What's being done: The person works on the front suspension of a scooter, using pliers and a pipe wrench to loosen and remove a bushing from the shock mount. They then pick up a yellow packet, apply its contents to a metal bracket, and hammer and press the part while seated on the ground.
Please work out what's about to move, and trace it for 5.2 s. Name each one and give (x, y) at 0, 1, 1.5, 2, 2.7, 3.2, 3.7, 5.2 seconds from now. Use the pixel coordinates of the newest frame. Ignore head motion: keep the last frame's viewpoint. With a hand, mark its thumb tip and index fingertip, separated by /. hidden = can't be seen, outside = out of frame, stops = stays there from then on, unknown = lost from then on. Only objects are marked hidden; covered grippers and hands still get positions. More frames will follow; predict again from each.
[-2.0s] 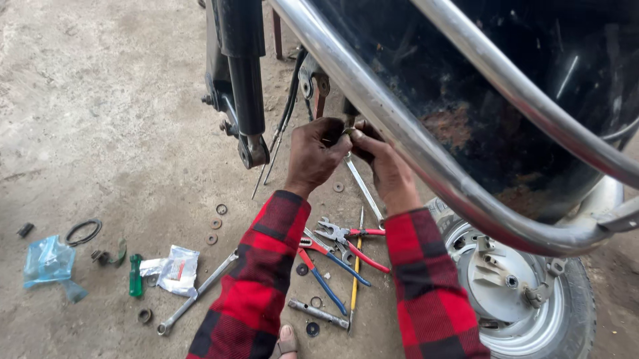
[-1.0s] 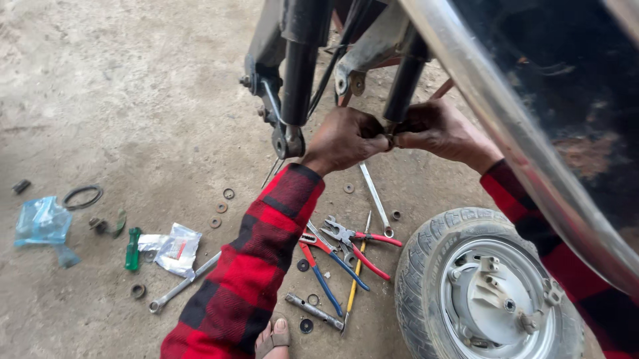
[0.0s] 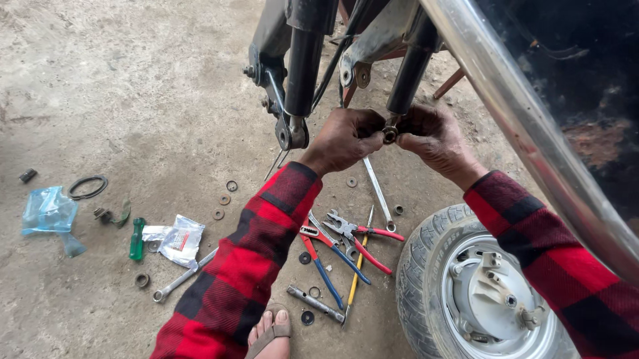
small brass bushing: (389, 135) (385, 132) (388, 131) (387, 126) (383, 123) (384, 128) (384, 125) (382, 120)
left hand: (382, 137)/(387, 128) (375, 147)/(374, 132) (376, 135)/(377, 128) (380, 134)/(377, 125) (382, 130)/(378, 122) stops
right hand: (399, 140)/(389, 115) (389, 143)/(385, 125) (393, 141)/(387, 124) (390, 138)/(384, 119) (385, 132)/(383, 120) (387, 139)/(384, 119) (386, 136)/(385, 115) (390, 127)/(385, 113)

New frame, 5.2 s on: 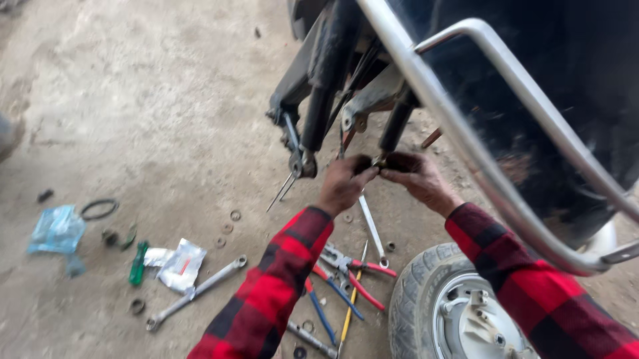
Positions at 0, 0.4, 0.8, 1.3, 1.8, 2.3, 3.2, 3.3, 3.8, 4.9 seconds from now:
grey metal suspension bracket: hidden hidden hidden hidden (236, 298) (236, 298) (236, 298) (236, 298) (236, 298) (280, 322)
left hand: (375, 168)/(371, 162) (371, 166)/(372, 163) (366, 168)/(369, 164) (366, 173)/(368, 165) (361, 220)/(351, 198) (302, 345)/(299, 333) (169, 312)/(157, 295) (131, 289)/(118, 283) (259, 308)/(242, 285) (287, 340)/(280, 321)
right hand: (384, 171)/(380, 158) (380, 173)/(374, 162) (377, 168)/(370, 153) (377, 175)/(371, 158) (383, 194)/(383, 169) (277, 327)/(268, 311) (300, 307)/(298, 294) (314, 316)/(310, 301) (369, 356)/(373, 337) outside/(283, 333)

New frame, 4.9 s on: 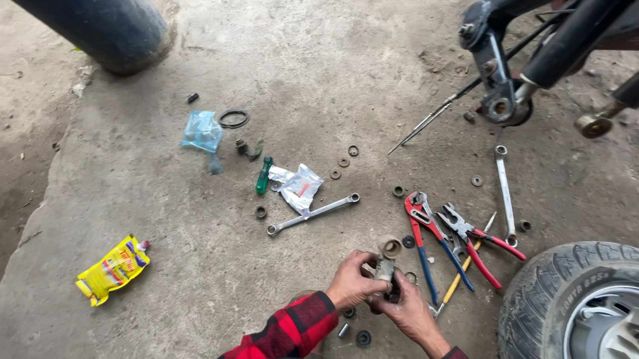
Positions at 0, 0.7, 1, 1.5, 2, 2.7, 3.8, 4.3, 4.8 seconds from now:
grey metal suspension bracket: (385, 269) (340, 231) (331, 226) stops
yellow grease packet: (113, 270) (113, 270) (113, 270) (113, 270) (127, 266) (396, 277) (377, 299) stops
left hand: (386, 287)/(378, 266) (342, 227)/(339, 215) (335, 218)/(326, 212) (174, 238)/(150, 207) (133, 272)/(125, 247) (392, 262)/(397, 253) (381, 281)/(385, 271) stops
right hand: (372, 300)/(378, 278) (410, 290)/(414, 269) (422, 309)/(424, 293) (431, 279)/(439, 262) (390, 299)/(394, 281) (403, 282)/(399, 269) (392, 284)/(390, 273) (390, 283)/(391, 273) (389, 281)/(393, 250)

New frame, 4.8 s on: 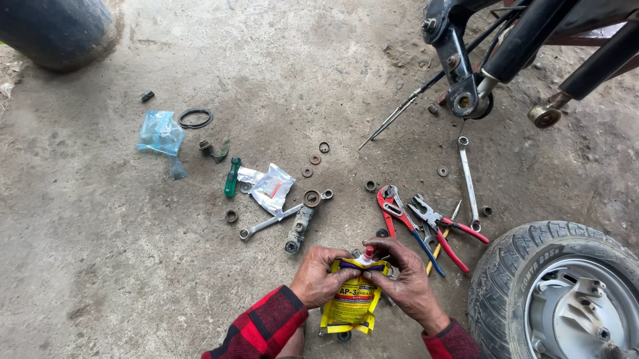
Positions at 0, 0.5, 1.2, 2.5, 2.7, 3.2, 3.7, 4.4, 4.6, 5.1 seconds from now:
grey metal suspension bracket: (302, 222) (302, 222) (302, 222) (342, 244) (357, 249) (368, 254) (374, 245) (377, 248) (370, 244) (369, 253)
yellow grease packet: (352, 296) (352, 298) (241, 244) (225, 220) stops
left hand: (357, 273)/(359, 265) (353, 271)/(355, 268) (251, 226)/(250, 214) (336, 246)/(346, 233) (348, 249)/(366, 241) (359, 260)/(366, 247) (365, 242)/(375, 240) (368, 259)/(373, 247) (358, 254)/(364, 241) (357, 250)/(366, 250)
right hand: (365, 275)/(367, 244) (359, 274)/(356, 247) (386, 263)/(377, 241) (409, 282)/(405, 258) (405, 285)/(403, 260) (436, 272)/(413, 248) (405, 270)/(407, 231) (427, 265)/(395, 234) (431, 263)/(394, 235) (396, 278)/(389, 236)

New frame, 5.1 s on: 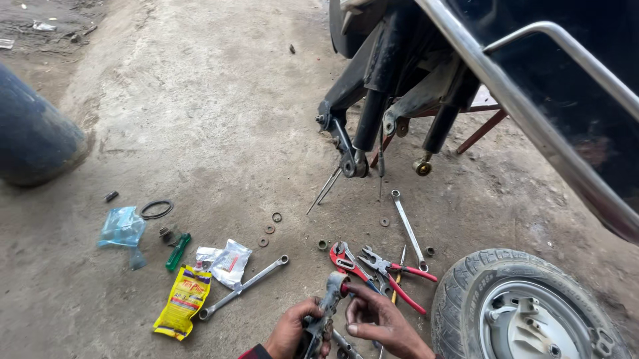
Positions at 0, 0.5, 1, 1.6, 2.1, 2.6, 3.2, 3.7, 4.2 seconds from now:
grey metal suspension bracket: (326, 311) (327, 308) (325, 313) (327, 320) (318, 319) (317, 321) (326, 315) stops
left hand: (317, 310)/(328, 310) (323, 323)/(324, 302) (322, 325)/(326, 304) (319, 310)/(336, 324) (312, 314)/(332, 317) (313, 318)/(327, 322) (317, 331)/(325, 309) (315, 324)/(320, 314) (321, 337)/(326, 305)
right hand: (353, 331)/(344, 290) (370, 302)/(348, 293) (372, 305)/(338, 292) (356, 309)/(344, 265) (364, 310)/(340, 284) (334, 337)/(328, 291) (339, 351)/(337, 291) (348, 319)/(330, 294) (387, 310)/(351, 309)

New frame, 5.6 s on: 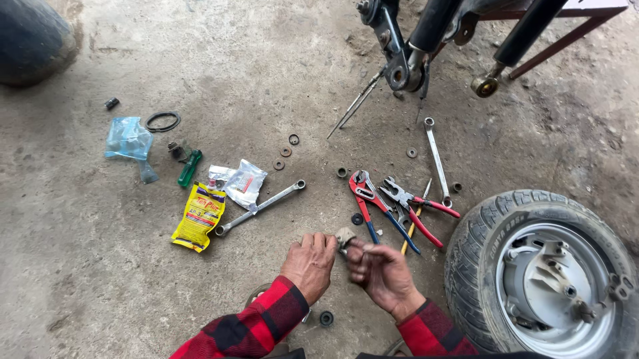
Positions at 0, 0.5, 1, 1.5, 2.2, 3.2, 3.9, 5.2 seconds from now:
grey metal suspension bracket: (336, 243) (333, 246) (328, 243) (349, 235) (341, 246) (339, 236) (325, 241) (336, 232)
left hand: (327, 261)/(330, 240) (318, 261)/(318, 247) (314, 257)/(314, 242) (332, 254)/(337, 234) (340, 264)/(331, 244) (339, 258)/(332, 234) (329, 259)/(316, 239) (335, 250)/(328, 231)
right hand: (353, 257)/(354, 236) (382, 261)/(363, 231) (368, 276)/(359, 253) (367, 250)/(357, 247) (352, 273)/(354, 227) (364, 258)/(357, 222) (369, 274)/(352, 239) (352, 265)/(360, 217)

